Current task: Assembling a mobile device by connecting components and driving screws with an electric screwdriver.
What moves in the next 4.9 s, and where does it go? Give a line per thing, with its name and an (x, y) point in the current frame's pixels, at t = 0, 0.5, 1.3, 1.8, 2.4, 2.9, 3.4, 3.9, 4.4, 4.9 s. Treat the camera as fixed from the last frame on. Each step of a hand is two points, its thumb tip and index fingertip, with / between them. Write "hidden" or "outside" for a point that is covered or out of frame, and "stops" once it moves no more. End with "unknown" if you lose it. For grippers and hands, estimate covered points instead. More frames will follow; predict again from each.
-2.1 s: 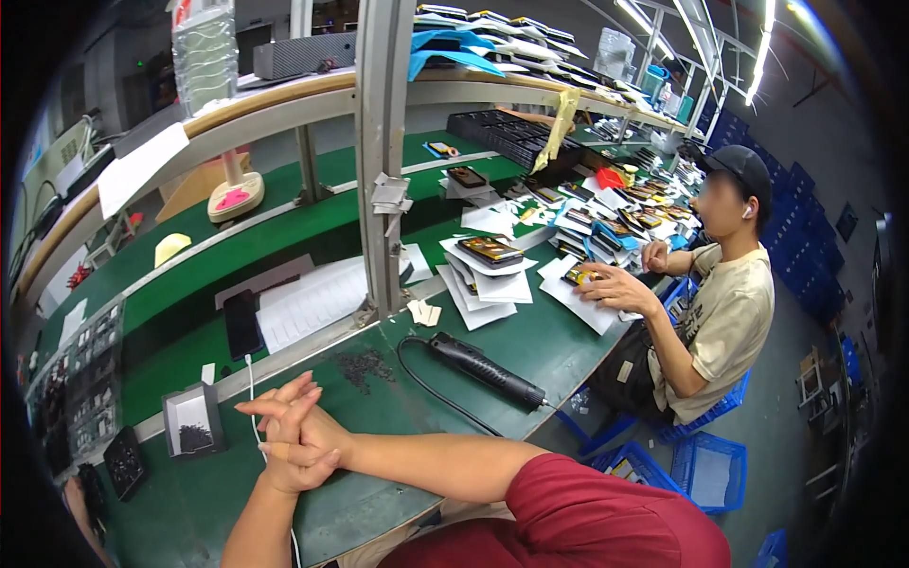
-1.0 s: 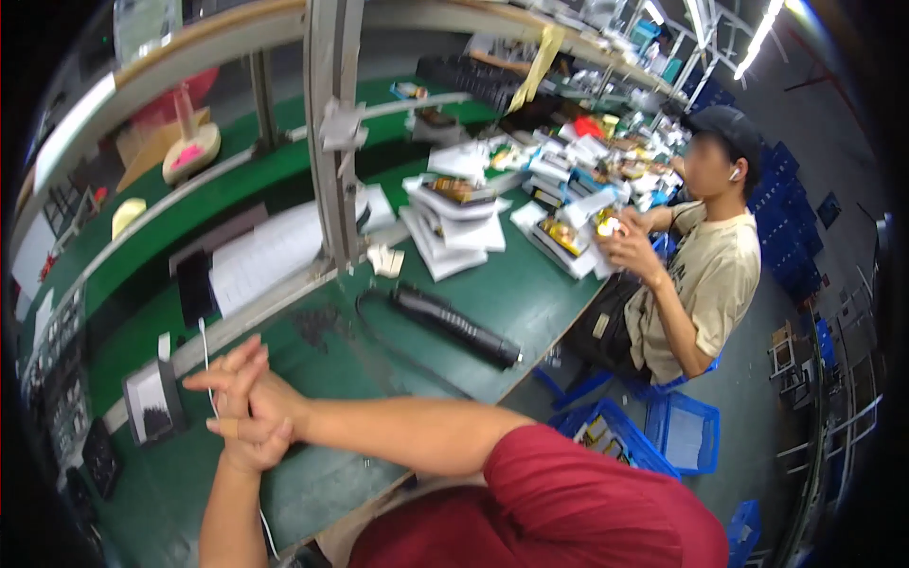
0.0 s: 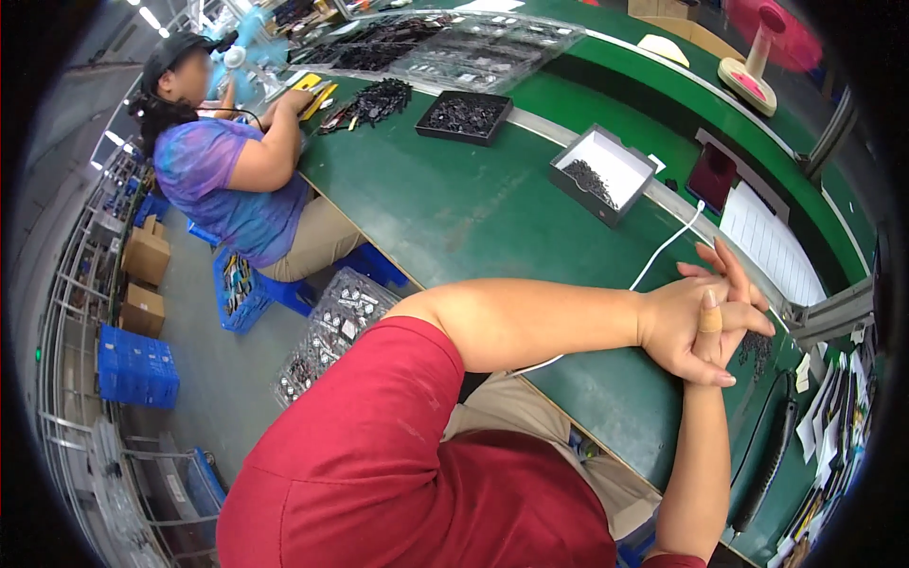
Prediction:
left hand: (708, 386)/(758, 327) (720, 359)/(761, 316) (717, 351)/(749, 291) (697, 350)/(740, 300) (682, 378)/(744, 330) (690, 381)/(748, 335) (689, 381)/(745, 333) stops
right hand: (704, 295)/(715, 238) (691, 278)/(705, 229) (721, 268)/(728, 212) (678, 272)/(703, 207) (649, 301)/(705, 229) (652, 304)/(709, 233) (650, 303)/(709, 236) (655, 309)/(694, 241) (650, 296)/(706, 231) (648, 296)/(704, 232)

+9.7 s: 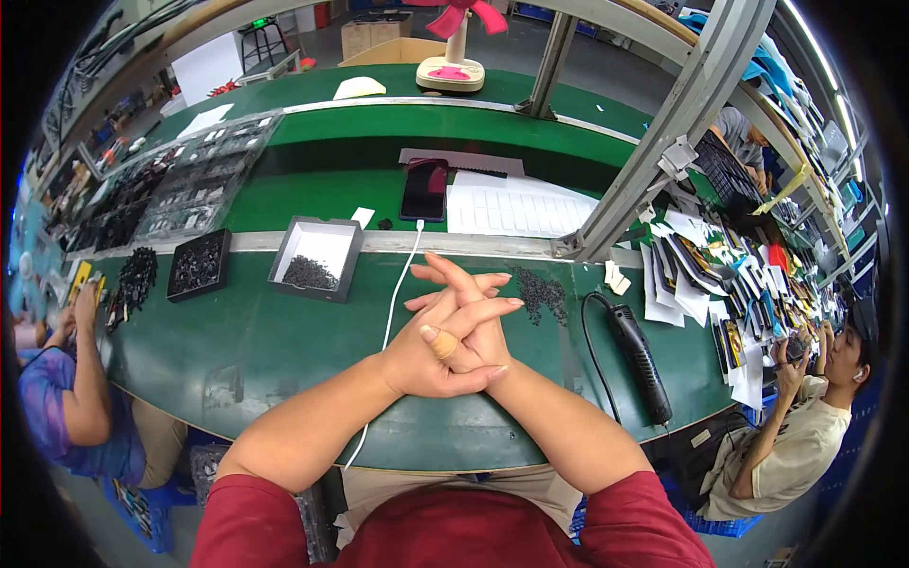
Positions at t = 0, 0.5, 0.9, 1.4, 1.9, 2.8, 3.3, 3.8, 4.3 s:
right hand: (418, 339)/(430, 253) (409, 331)/(420, 268) (412, 336)/(426, 259) (413, 339)/(425, 253) (411, 336)/(425, 255) (497, 282)/(525, 213) (498, 62)/(498, 30) outside (478, 100)/(481, 104)

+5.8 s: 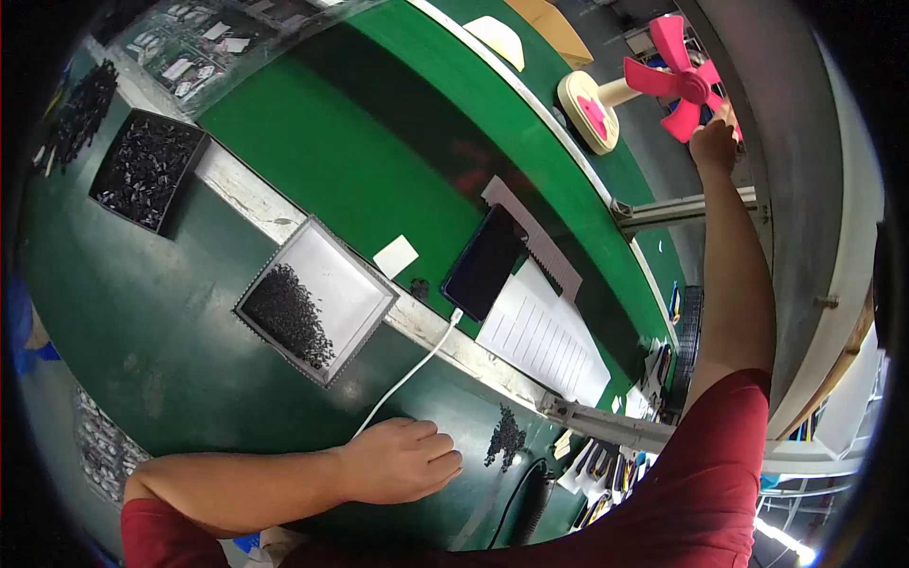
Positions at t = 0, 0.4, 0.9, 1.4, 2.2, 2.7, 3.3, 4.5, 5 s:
right hand: (705, 119)/(726, 95) (635, 160)/(645, 154) (564, 159)/(556, 141) (695, 138)/(718, 117) (589, 202)/(585, 189) (701, 109)/(721, 82) (635, 155)/(644, 131) (693, 115)/(714, 96) (661, 104)/(672, 83)

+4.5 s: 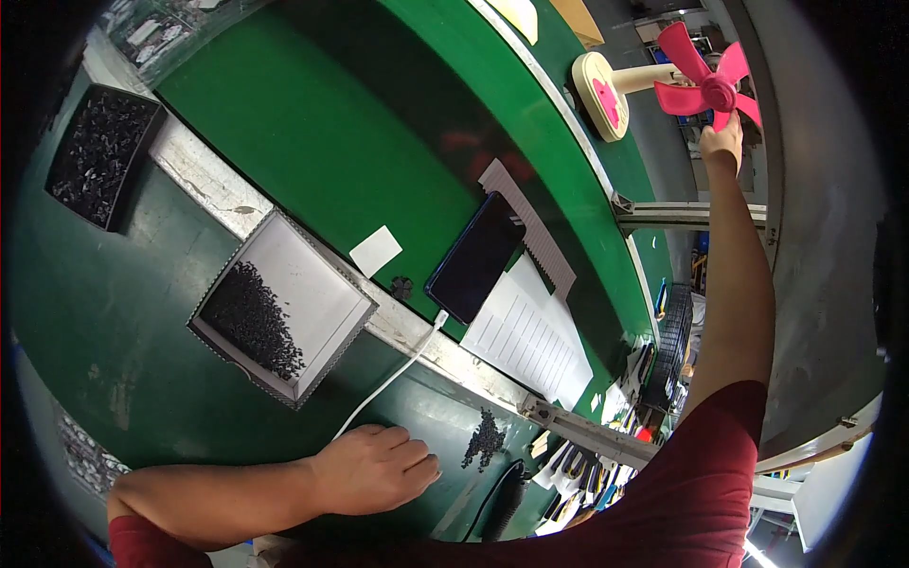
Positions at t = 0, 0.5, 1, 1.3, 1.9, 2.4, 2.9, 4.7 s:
left hand: (423, 475)/(416, 470) (421, 475)/(416, 469) (423, 472)/(413, 467) (422, 473)/(415, 468) (426, 473)/(416, 469) (426, 472)/(425, 463) (427, 464)/(426, 460) (444, 464)/(433, 454)
right hand: (710, 121)/(734, 106) (681, 104)/(695, 85) (583, 162)/(584, 164) (650, 109)/(672, 89) (568, 167)/(568, 163) (616, 130)/(622, 118) (584, 190)/(605, 167) (631, 104)/(635, 105)

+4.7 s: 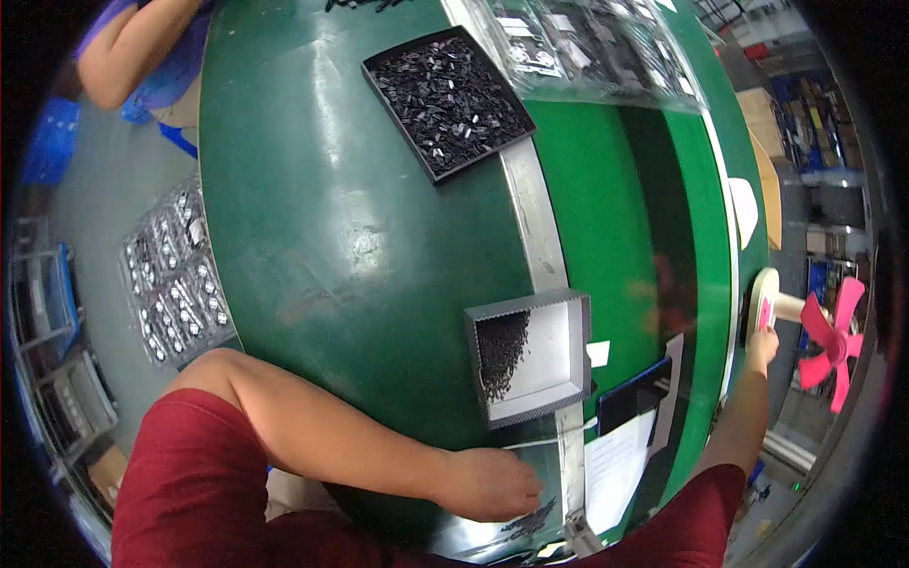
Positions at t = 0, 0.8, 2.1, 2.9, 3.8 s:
left hand: (500, 520)/(499, 508) (489, 511)/(493, 505) (464, 502)/(466, 493) (477, 473)/(470, 472) (491, 491)/(496, 479)
right hand: (776, 325)/(778, 327) (751, 330)/(756, 334) (368, 353)/(370, 344) (326, 355)/(333, 342) (488, 551)/(537, 557)

